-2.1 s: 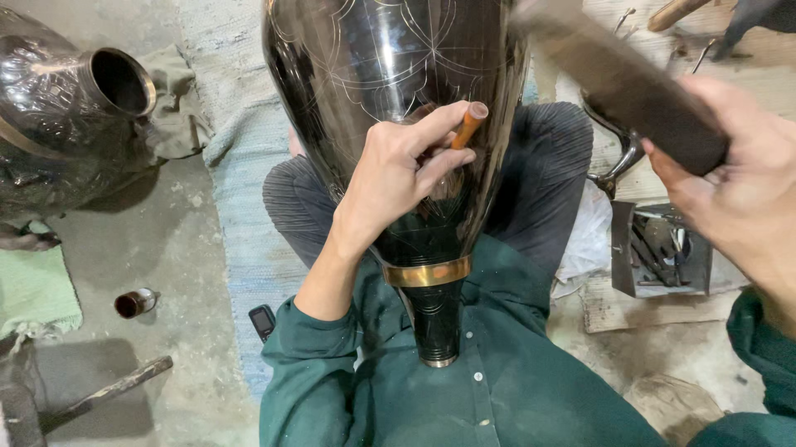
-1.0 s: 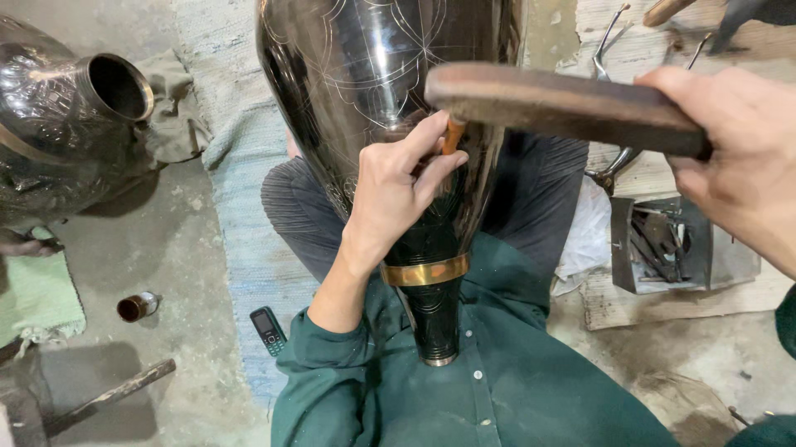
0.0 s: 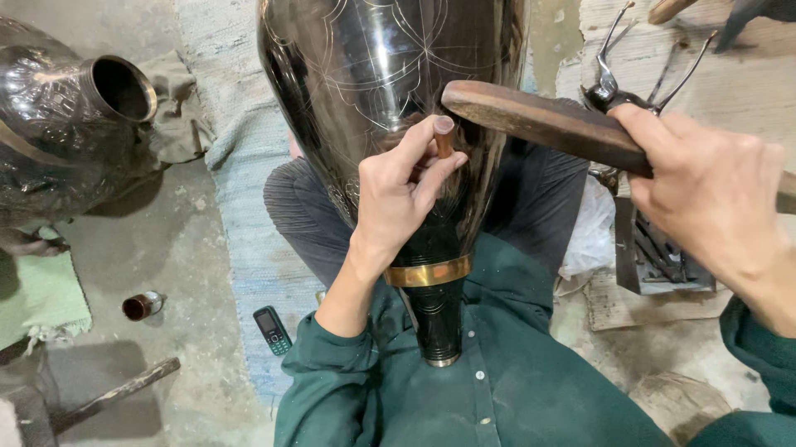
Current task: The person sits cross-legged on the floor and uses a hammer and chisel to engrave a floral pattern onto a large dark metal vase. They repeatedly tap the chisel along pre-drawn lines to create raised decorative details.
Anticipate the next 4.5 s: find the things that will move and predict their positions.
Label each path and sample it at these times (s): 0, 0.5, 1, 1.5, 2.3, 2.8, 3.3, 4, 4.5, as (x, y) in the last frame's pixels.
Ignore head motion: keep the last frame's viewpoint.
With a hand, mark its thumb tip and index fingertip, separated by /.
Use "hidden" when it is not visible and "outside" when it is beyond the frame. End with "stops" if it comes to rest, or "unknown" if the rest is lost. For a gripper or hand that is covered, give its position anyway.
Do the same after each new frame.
orange-handled chisel: (443, 144) (486, 144) (504, 148) (510, 151) (458, 131) (449, 131) (474, 146) (468, 150) (429, 168)
flat wooden mallet stick: (597, 137) (603, 162) (568, 210) (674, 177) (600, 115) (600, 133) (624, 172) (647, 129) (564, 150)
left hand: (461, 158)/(444, 119) (488, 166)/(501, 118) (496, 172)/(529, 131) (497, 171)/(532, 131) (467, 152)/(464, 101) (462, 150)/(447, 105) (475, 171)/(492, 120) (469, 173)/(476, 129) (448, 171)/(429, 153)
right hand: (634, 173)/(621, 112) (647, 205)/(651, 161) (563, 247)/(582, 215) (606, 211)/(635, 198) (657, 147)/(656, 85) (675, 187)/(652, 121) (601, 196)/(625, 165) (636, 179)/(654, 121) (663, 161)/(628, 110)

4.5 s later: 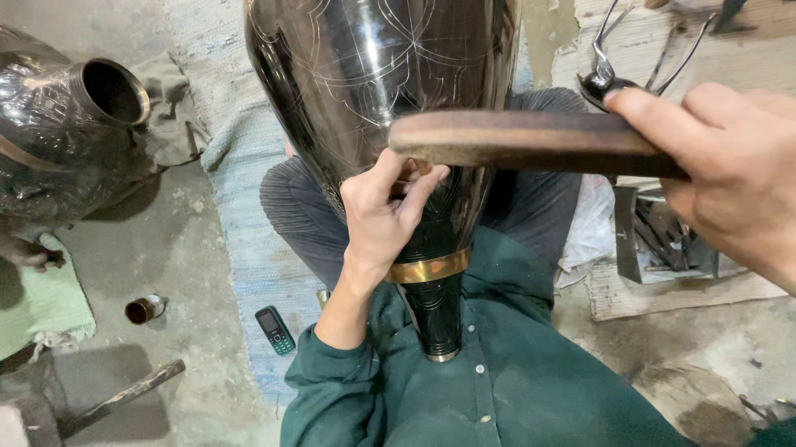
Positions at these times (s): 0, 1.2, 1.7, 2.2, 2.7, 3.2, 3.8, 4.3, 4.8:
orange-handled chisel: (422, 165) (437, 170) (441, 175) (422, 153) (447, 151) (469, 146) (472, 154) (474, 149) (474, 160)
flat wooden mallet stick: (560, 143) (579, 142) (586, 151) (601, 130) (605, 109) (662, 126) (603, 159) (665, 135) (600, 164)
left hand: (441, 168)/(422, 150) (454, 179)/(436, 165) (452, 186)/(439, 166) (442, 158)/(416, 128) (458, 167)/(449, 134) (474, 170)/(487, 127) (478, 175)/(487, 136) (477, 175)/(489, 134) (480, 181)/(487, 143)
right hand: (662, 150)/(624, 99) (663, 162)/(626, 105) (662, 188)/(631, 127) (642, 169)/(627, 107) (653, 133)/(630, 89) (653, 185)/(661, 131) (649, 208)/(638, 149) (648, 181)/(676, 142) (657, 210)/(640, 157)

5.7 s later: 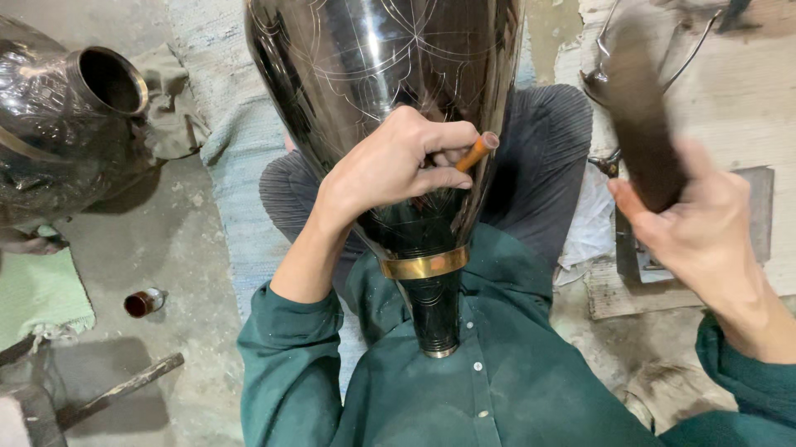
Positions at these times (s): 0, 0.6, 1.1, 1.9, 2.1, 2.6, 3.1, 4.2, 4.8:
large dark metal vase with brass band: (396, 114) (396, 114) (392, 109) (382, 129) (387, 119) (377, 133) stops
orange-handled chisel: (471, 156) (429, 157) (276, 145) (284, 149) (294, 145) (255, 179) (326, 134) (349, 153) (396, 134)
flat wooden mallet stick: (644, 130) (598, 176) (508, 254) (492, 259) (492, 259) (496, 260) (558, 208) (200, 153) (452, 120)
left hand: (472, 185)/(465, 153) (437, 175)/(433, 161) (283, 151)/(286, 137) (285, 147)/(279, 122) (298, 140)/(285, 118) (265, 180)/(265, 170) (356, 143)/(321, 113) (377, 152)/(332, 131) (411, 160)/(393, 107)
right hand: (619, 187)/(644, 151) (626, 197)/(642, 160) (510, 215)/(529, 196) (508, 34)/outside (488, 53)/outside (497, 226)/(518, 190) (576, 192)/(576, 163) (539, 88)/(455, 10) (605, 141)/(594, 61)

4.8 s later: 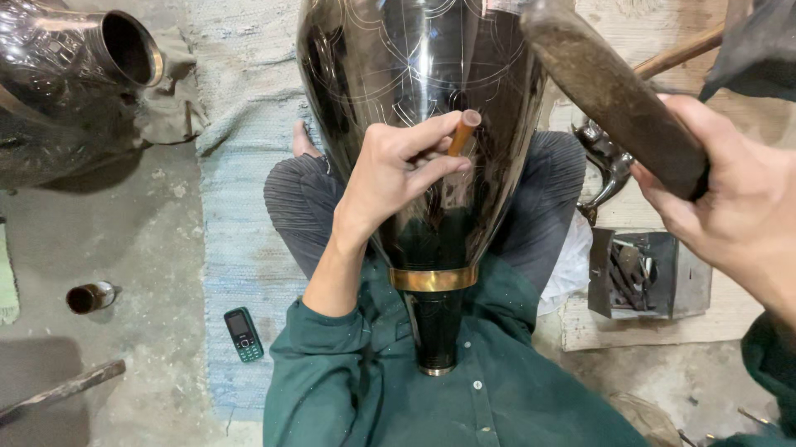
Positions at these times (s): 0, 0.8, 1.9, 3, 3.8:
orange-handled chisel: (459, 139) (482, 141) (430, 137) hidden hidden
flat wooden mallet stick: (624, 106) (578, 190) (569, 80) (405, 127) (457, 135)
left hand: (464, 164)/(466, 114) (479, 166)/(500, 116) (443, 153)/(426, 113) (413, 166)/(388, 156) (393, 156)/(374, 147)
right hand: (642, 168)/(651, 104) (584, 226)/(599, 184) (637, 133)/(613, 67) (551, 94)/(491, 55) (591, 120)/(533, 70)

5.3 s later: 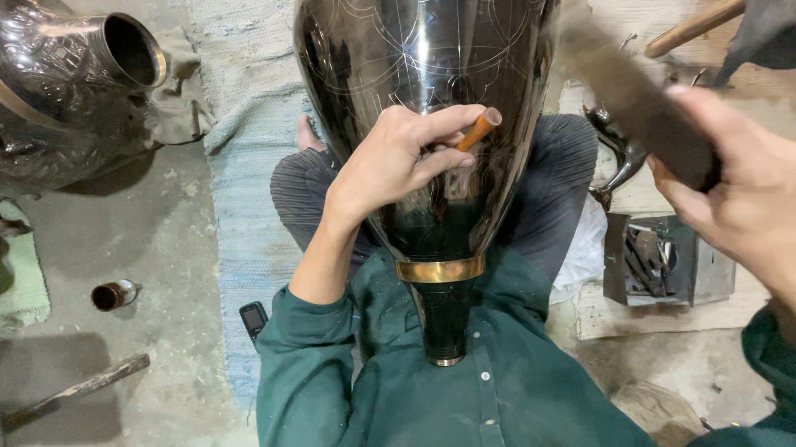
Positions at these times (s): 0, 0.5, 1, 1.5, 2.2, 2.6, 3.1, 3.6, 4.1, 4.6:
orange-handled chisel: (473, 135) (430, 147) (435, 146) (435, 128) (461, 141) (492, 154) (497, 170) (446, 136) (457, 143) (482, 158)
flat wooden mallet stick: (647, 112) (536, 114) (559, 112) (594, 116) (576, 130) (592, 184) (587, 200) (570, 170) (590, 131) (646, 165)
left hand: (466, 159)/(488, 112) (445, 156)/(428, 124) (449, 160)/(434, 131) (447, 145)/(434, 101) (468, 159)/(462, 128) (484, 172)/(510, 134) (486, 178)/(521, 161) (457, 153)/(451, 104) (461, 164)/(467, 119) (468, 176)/(501, 128)
right hand: (657, 157)/(669, 100) (647, 127)/(594, 65) (643, 139)/(603, 65) (654, 144)/(637, 84) (655, 173)/(629, 109) (622, 217)/(625, 166) (599, 220)/(622, 182) (602, 206)/(597, 155) (637, 165)/(637, 96) (618, 195)/(665, 140)

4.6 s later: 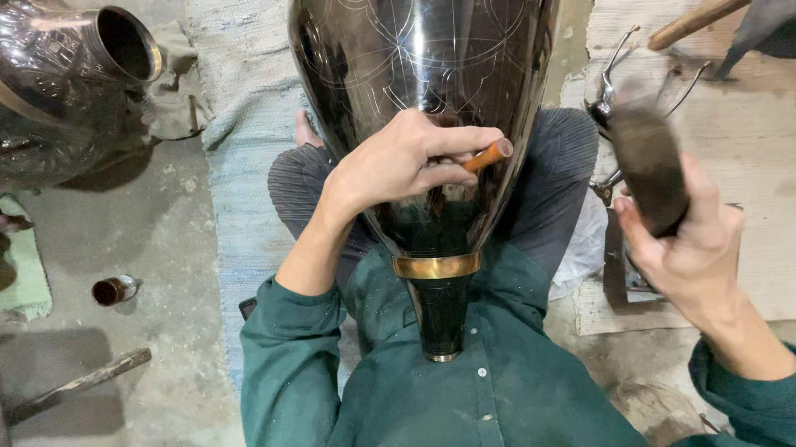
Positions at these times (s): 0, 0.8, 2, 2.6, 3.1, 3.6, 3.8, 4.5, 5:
orange-handled chisel: (483, 159) (481, 147) (422, 159) (432, 146) (452, 135) (459, 139) (451, 148) (475, 164) (448, 161)
flat wooden mallet stick: (650, 168) (561, 191) (550, 122) (566, 109) (642, 120) (583, 144) (631, 131) (574, 174) (567, 147)
left hand: (467, 177)/(502, 129) (472, 170)/(500, 117) (436, 170)/(420, 137) (448, 160)/(433, 126) (460, 158)/(460, 110) (465, 164)/(468, 114) (458, 172)/(464, 122) (473, 184)/(494, 139) (456, 178)/(458, 135)
right hand: (621, 198)/(670, 143) (578, 233)/(589, 183) (639, 146)/(591, 74) (642, 147)/(609, 86) (632, 161)/(647, 105) (633, 195)/(621, 134) (630, 185)/(663, 136) (614, 218)/(608, 169) (625, 185)/(610, 124)

